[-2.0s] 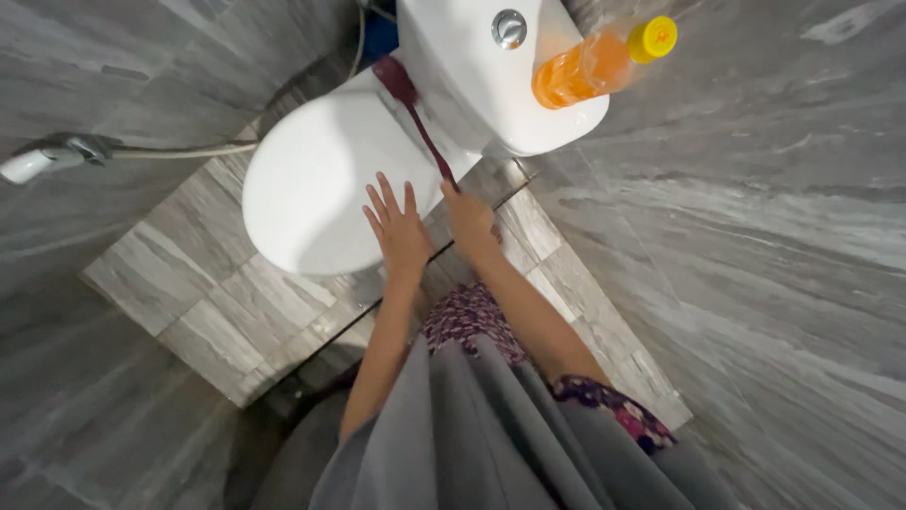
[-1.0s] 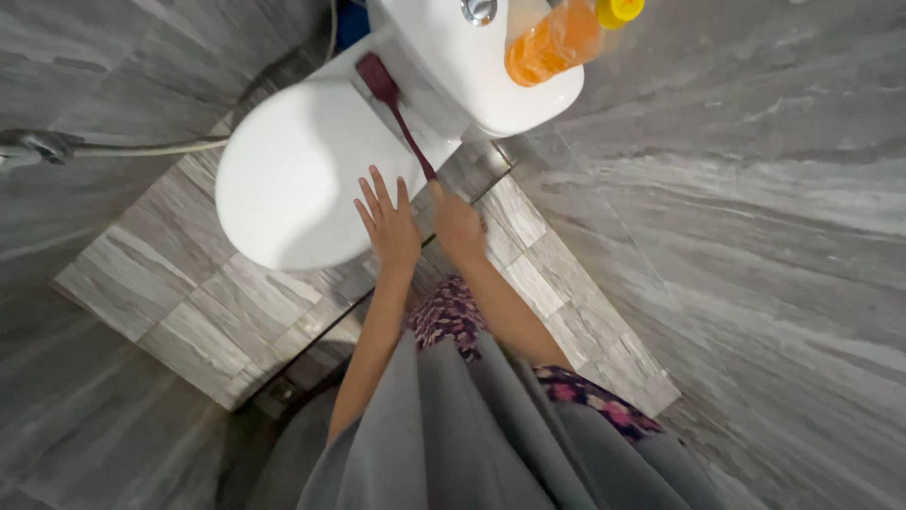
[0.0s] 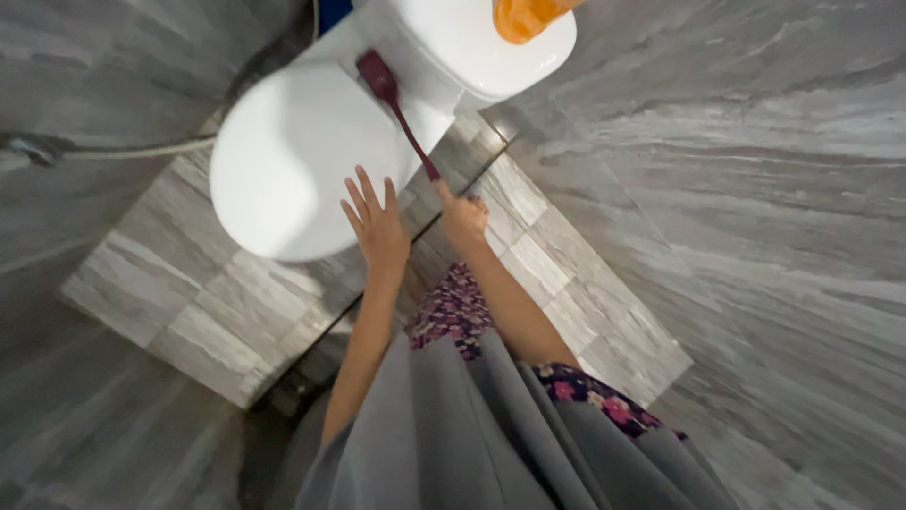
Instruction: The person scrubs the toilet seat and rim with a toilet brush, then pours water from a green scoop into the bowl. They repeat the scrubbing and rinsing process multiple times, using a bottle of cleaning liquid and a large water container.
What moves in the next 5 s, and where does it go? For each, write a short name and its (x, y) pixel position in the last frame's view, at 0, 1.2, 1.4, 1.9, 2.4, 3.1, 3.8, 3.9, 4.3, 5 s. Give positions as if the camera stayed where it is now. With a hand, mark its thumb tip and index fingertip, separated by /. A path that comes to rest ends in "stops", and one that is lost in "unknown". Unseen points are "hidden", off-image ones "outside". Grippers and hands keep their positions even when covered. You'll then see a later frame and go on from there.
maroon toilet brush: (405, 126) (437, 143) (447, 149) (460, 158) (457, 156) (456, 154) (446, 152) (454, 158) (437, 139) (446, 168)
left hand: (388, 220)/(387, 179) (454, 214)/(445, 179) (458, 216)/(444, 182) (481, 213)/(459, 186) (470, 218)/(450, 185) (476, 215)/(460, 182) (482, 206)/(461, 179) (492, 207)/(459, 182) (466, 222)/(447, 191) (467, 221)/(446, 190)
right hand: (450, 210)/(442, 188) (490, 208)/(473, 185) (501, 229)/(489, 194) (507, 232)/(496, 200) (508, 215)/(493, 193) (508, 229)/(494, 194) (483, 218)/(479, 199) (485, 221)/(486, 206) (487, 194)/(475, 178) (488, 238)/(487, 215)

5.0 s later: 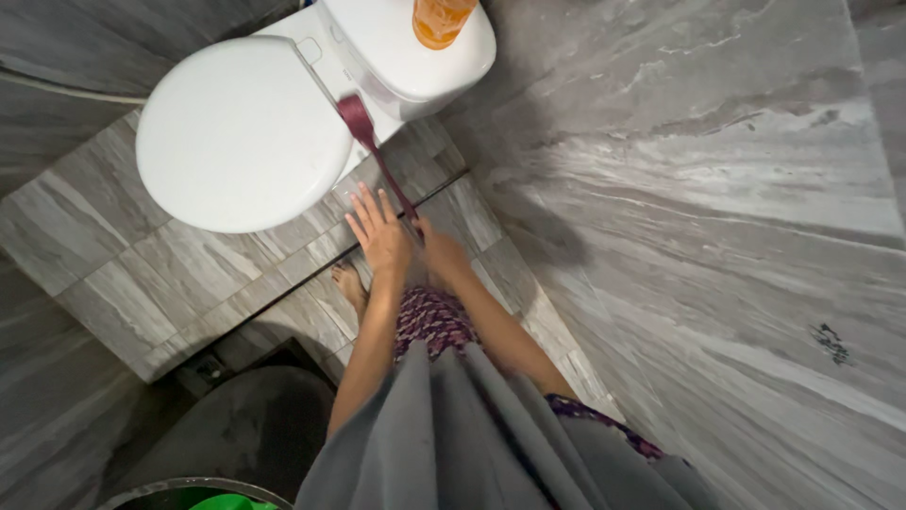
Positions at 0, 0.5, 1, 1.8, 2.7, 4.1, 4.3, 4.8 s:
maroon toilet brush: (385, 169) (375, 147) (366, 133) (313, 116) (216, 155) (238, 118) (235, 100) (285, 114)
left hand: (395, 223)/(378, 188) (390, 222)/(378, 187) (386, 230)/(368, 195) (337, 206)/(320, 169) (219, 214)/(174, 179) (190, 249)/(152, 220) (184, 251)/(143, 225) (181, 253)/(140, 226)
right hand: (415, 246)/(420, 223) (417, 217)/(411, 193) (412, 206)/(402, 178) (374, 193)/(358, 168) (301, 216)/(278, 192) (306, 193)/(291, 165) (290, 186)/(276, 152) (319, 199)/(311, 173)

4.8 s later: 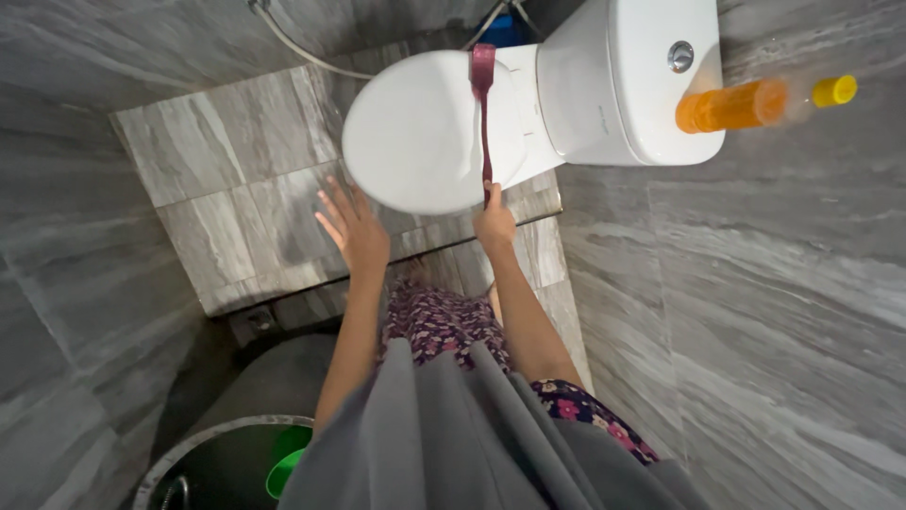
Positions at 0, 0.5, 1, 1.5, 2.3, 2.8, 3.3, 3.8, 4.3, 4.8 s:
maroon toilet brush: (484, 127) (464, 148) (449, 166) (495, 158) (483, 174) (512, 187) (517, 197) (523, 204) (521, 202) (514, 209)
left hand: (368, 216)/(350, 184) (379, 220)/(359, 187) (403, 223)/(378, 188) (410, 228)/(385, 193) (446, 238)/(432, 204) (460, 266)/(445, 230) (480, 268)/(464, 235) (486, 270)/(470, 240) (484, 273)/(469, 241) (492, 274)/(480, 240)
right hand: (481, 205)/(483, 181) (483, 225)/(481, 202) (480, 244)/(473, 220) (492, 241)/(495, 211) (500, 260)/(494, 232) (524, 272)/(523, 246) (541, 275)/(536, 254) (545, 280)/(540, 260) (545, 283)/(539, 260) (543, 290)/(537, 263)

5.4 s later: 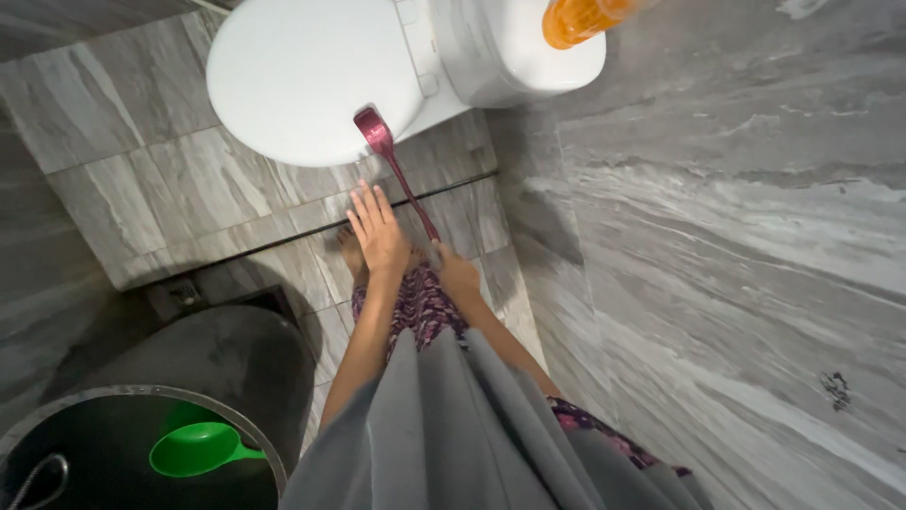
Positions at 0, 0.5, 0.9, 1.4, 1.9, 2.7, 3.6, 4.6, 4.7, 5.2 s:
maroon toilet brush: (401, 176) (405, 163) (411, 137) (415, 157) (404, 143) (392, 177) (347, 204) (328, 204) (323, 205) (329, 188)
left hand: (391, 227)/(373, 187) (396, 218)/(375, 182) (396, 214)/(380, 177) (414, 212)/(393, 175) (398, 216)/(375, 178) (393, 243)/(367, 206) (352, 250)/(327, 216) (358, 267)/(330, 241) (356, 266)/(327, 241) (335, 268)/(311, 241)
right hand: (433, 260)/(432, 232) (427, 250)/(435, 229) (425, 239)/(432, 209) (422, 251)/(429, 223) (417, 233)/(418, 212) (407, 262)/(417, 233) (373, 277)/(370, 264) (371, 278)/(362, 252) (368, 276)/(360, 256) (379, 269)/(368, 248)

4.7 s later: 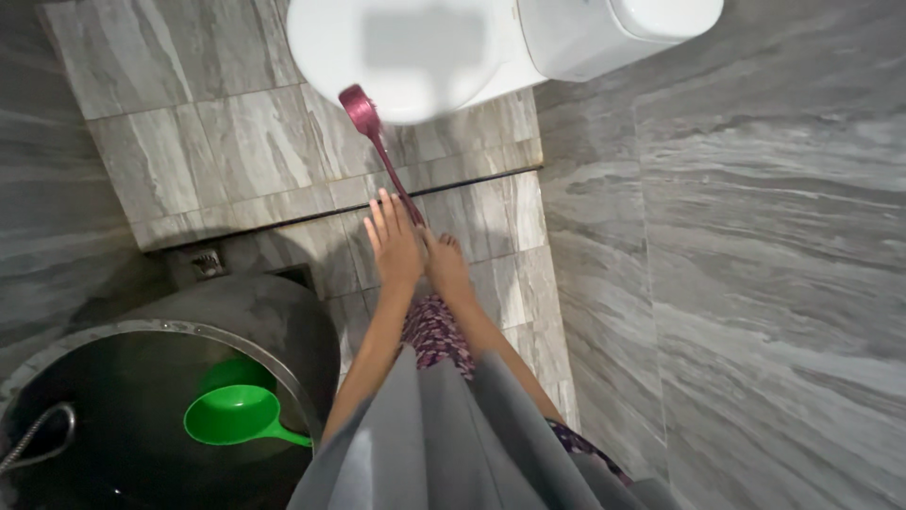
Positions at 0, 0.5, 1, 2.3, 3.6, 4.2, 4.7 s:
maroon toilet brush: (388, 163) (394, 148) (379, 154) (342, 80) (380, 125) (395, 144) (413, 139)
left hand: (417, 229)/(391, 197) (395, 229)/(376, 195) (379, 233)/(359, 198) (351, 185)/(328, 136) (385, 182)/(362, 141) (400, 201)/(379, 161) (412, 207)/(397, 169)
right hand: (425, 244)/(420, 221) (435, 240)/(426, 216) (422, 235)/(412, 210) (407, 159)/(388, 135) (435, 215)/(420, 189) (439, 231)/(430, 208) (449, 232)/(441, 210)

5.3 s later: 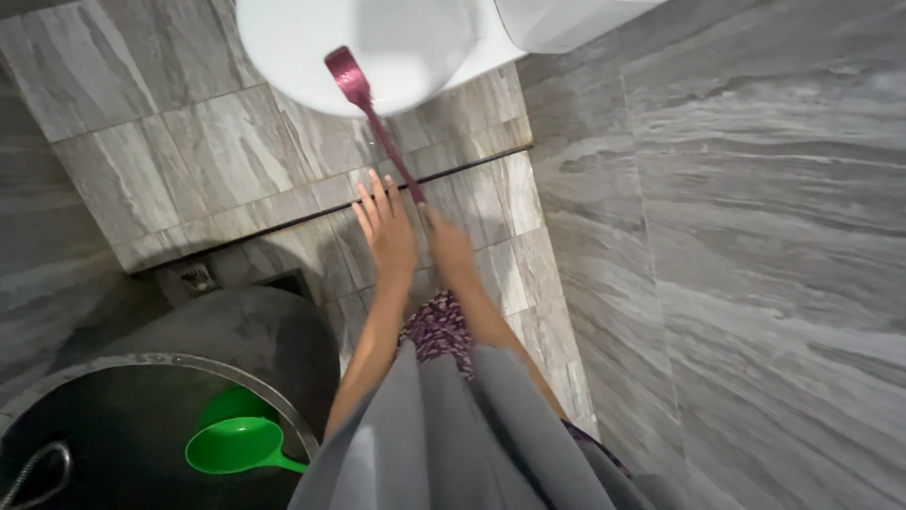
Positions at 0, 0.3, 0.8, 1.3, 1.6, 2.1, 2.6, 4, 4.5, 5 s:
maroon toilet brush: (381, 133) (437, 116) (453, 132) (460, 140) (460, 88) (470, 19) outside outside outside (370, 4)
left hand: (405, 210)/(386, 178) (402, 214)/(388, 175) (395, 225)/(385, 177) (424, 234)/(419, 173) (448, 203)/(446, 134) (499, 126)/(480, 52) (540, 96)/(546, 17) (427, 91)/(406, 50) (397, 115)/(387, 62) (410, 94)/(395, 47)
right hand: (435, 230)/(423, 203) (453, 232)/(461, 197) (476, 230)/(475, 196) (486, 249)/(488, 204) (492, 211)/(493, 165) (502, 147)/(508, 98) (551, 98)/(563, 59) (436, 91)/(438, 59) (448, 81)/(441, 53) (454, 80)/(452, 52)

